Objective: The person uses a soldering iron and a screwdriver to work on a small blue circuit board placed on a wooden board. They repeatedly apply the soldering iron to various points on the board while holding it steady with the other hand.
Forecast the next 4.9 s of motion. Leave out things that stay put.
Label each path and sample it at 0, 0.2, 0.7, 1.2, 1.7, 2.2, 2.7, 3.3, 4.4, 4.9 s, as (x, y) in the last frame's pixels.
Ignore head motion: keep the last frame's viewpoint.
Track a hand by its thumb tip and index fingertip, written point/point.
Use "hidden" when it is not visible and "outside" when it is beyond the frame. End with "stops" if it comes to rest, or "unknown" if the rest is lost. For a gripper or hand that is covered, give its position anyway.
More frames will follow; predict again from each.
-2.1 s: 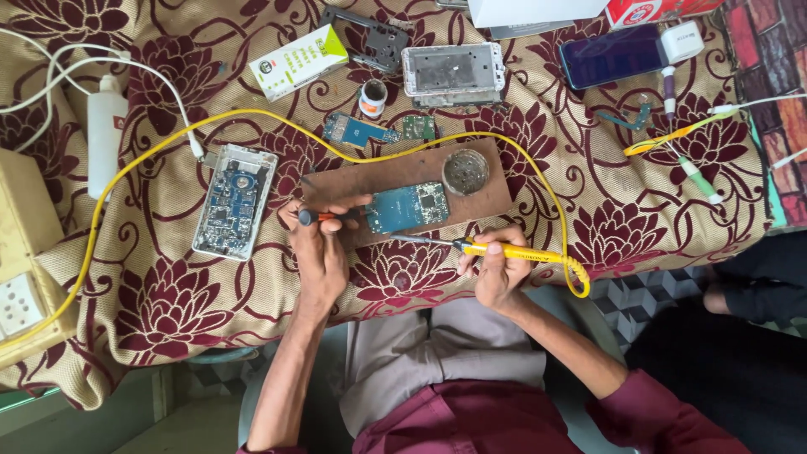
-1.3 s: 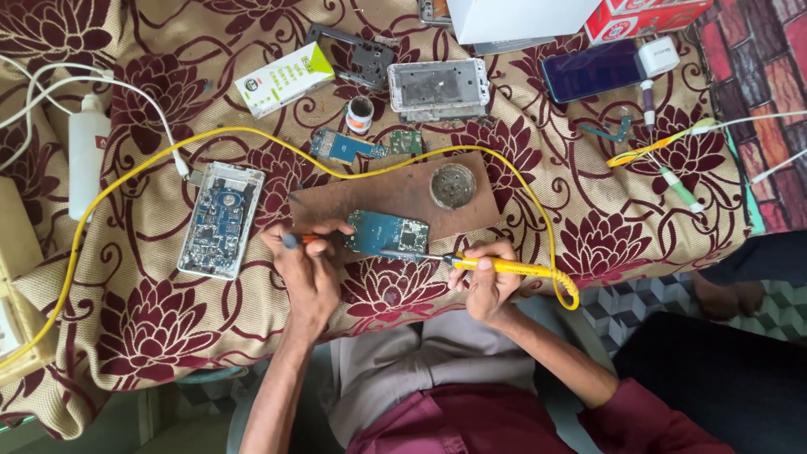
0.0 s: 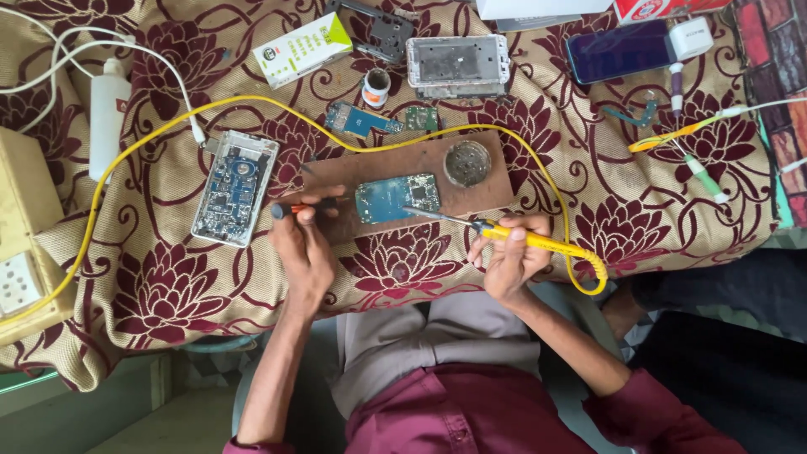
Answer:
yellow soldering iron: (499, 232) (496, 231) (489, 239) (489, 243) (490, 245) (488, 249) (495, 243) (490, 241) stops
orange and black screwdriver: (299, 209) (303, 212) (318, 206) stops
left hand: (302, 204)/(316, 195) (312, 209)/(323, 201) (326, 204)/(338, 200) stops
right hand: (518, 233)/(510, 224) (514, 232)/(506, 223) (503, 239)/(497, 231) (502, 246)/(493, 235) (501, 248)/(495, 238) (501, 251)/(495, 241) (508, 239)/(502, 236) (503, 233)/(497, 232) (498, 240)/(494, 237) (501, 240)/(499, 236)

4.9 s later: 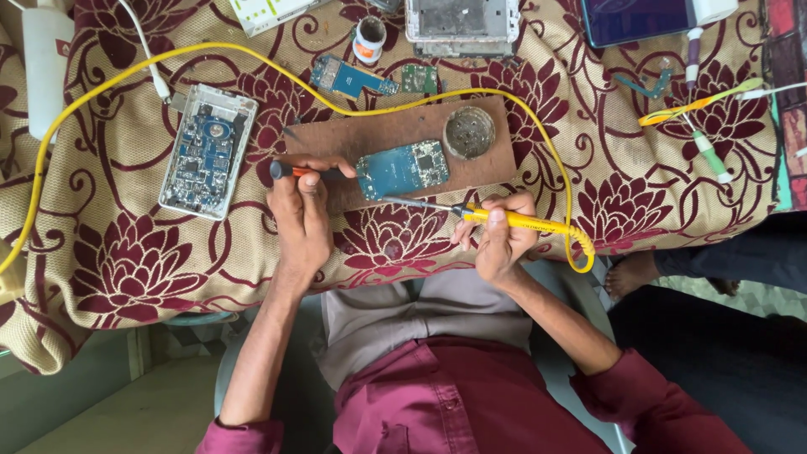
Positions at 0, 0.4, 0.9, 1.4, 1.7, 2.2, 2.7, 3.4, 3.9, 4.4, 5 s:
yellow soldering iron: (483, 216) (483, 216) (478, 214) (476, 213) (476, 209) (450, 193) (435, 193) (458, 185) (443, 167) (468, 204) (578, 160)
right hand: (497, 213)/(494, 209) (497, 211)/(494, 209) (491, 213)/(486, 209) (487, 213)/(482, 206) (482, 203)/(481, 204) (437, 182)/(454, 195) (398, 179)/(428, 194) (432, 161)/(457, 191) (413, 163)/(432, 177) (459, 198)/(461, 198) (608, 150)/(584, 151)

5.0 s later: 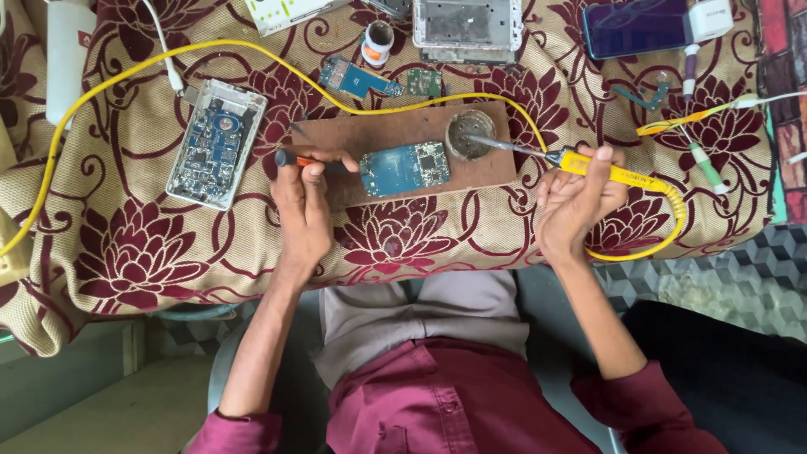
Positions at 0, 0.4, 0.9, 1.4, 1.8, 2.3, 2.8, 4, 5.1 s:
yellow soldering iron: (580, 164) (566, 170) (559, 169) (557, 167) (555, 170) (541, 185) (543, 181) (551, 173) (545, 167)
right hand: (609, 154)/(585, 156) (585, 174)/(576, 165) (573, 174)/(569, 164) (573, 163)/(567, 169) (569, 163)/(563, 172) (548, 183)/(550, 184) (552, 177)/(550, 182) (564, 169)/(558, 176) (560, 163)/(547, 166)

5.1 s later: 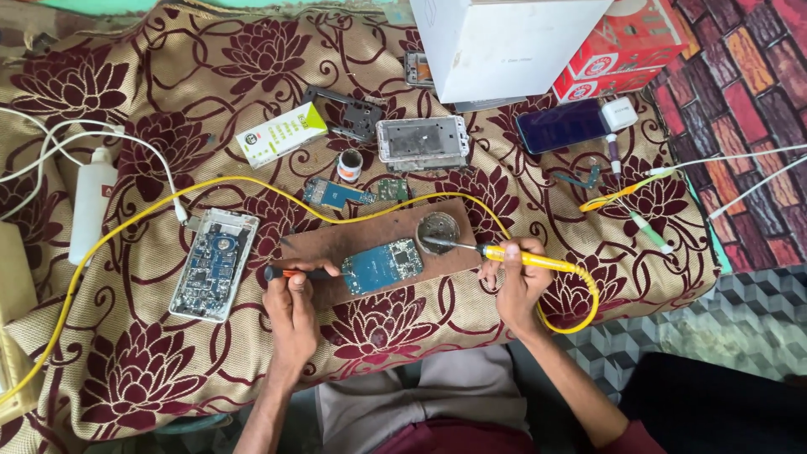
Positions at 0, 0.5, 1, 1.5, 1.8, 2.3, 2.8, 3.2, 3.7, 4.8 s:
yellow soldering iron: (501, 255) (515, 253) (504, 262) (500, 263) (500, 259) (498, 258) (520, 256) (495, 269) (464, 291) (504, 287)
right hand: (511, 250)/(503, 253) (535, 249)/(509, 245) (517, 254)/(499, 256) (510, 257)/(496, 258) (510, 255)/(494, 254) (505, 256)/(493, 250) (541, 245)/(514, 250) (515, 256)/(488, 262) (476, 283)/(463, 286) (525, 283)/(510, 281)

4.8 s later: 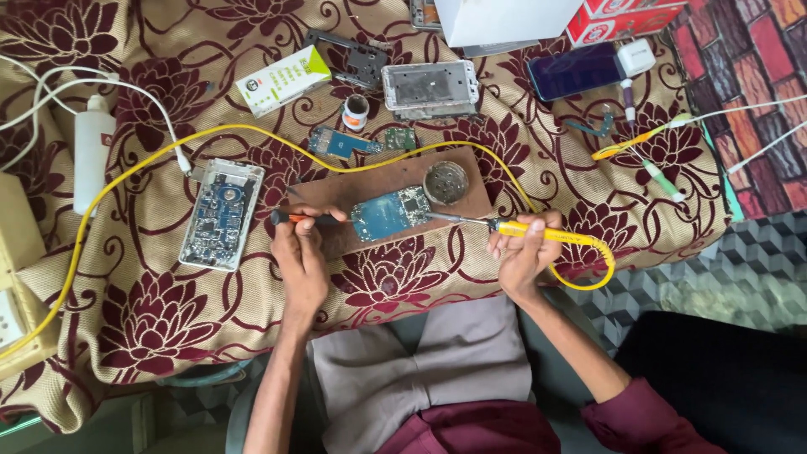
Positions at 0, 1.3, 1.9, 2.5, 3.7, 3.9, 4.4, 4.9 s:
yellow soldering iron: (517, 230) (484, 238) (477, 194) (478, 163) (539, 210) (537, 214) (534, 219) (529, 215)
orange and black screwdriver: (296, 218) (297, 216) (300, 218) (302, 217) (324, 218) (369, 187) (380, 172) (291, 215)
left hand: (305, 216)/(315, 212) (306, 214)/(317, 212) (307, 214)/(319, 213) (306, 215)/(320, 213) (331, 216)/(339, 217) (369, 189)/(390, 176) (374, 190)/(393, 175) (301, 213)/(312, 210)
right hand: (539, 225)/(523, 224) (486, 229)/(496, 241) (464, 176)/(478, 204) (462, 156)/(476, 175) (563, 200)/(540, 206) (562, 202)/(541, 207) (553, 206)/(537, 214) (551, 201)/(534, 210)

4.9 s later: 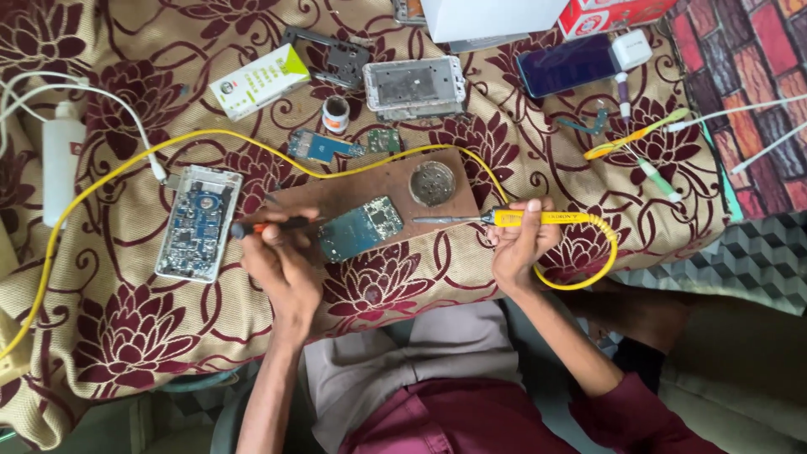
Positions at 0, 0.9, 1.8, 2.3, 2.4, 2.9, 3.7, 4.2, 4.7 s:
yellow soldering iron: (512, 218) (497, 228) (497, 240) (494, 242) stops
right hand: (534, 204)/(517, 212) (519, 217)/(507, 218) (518, 229)/(508, 227) (512, 233)/(504, 230) (513, 232)/(504, 230) (511, 232)/(504, 231) stops

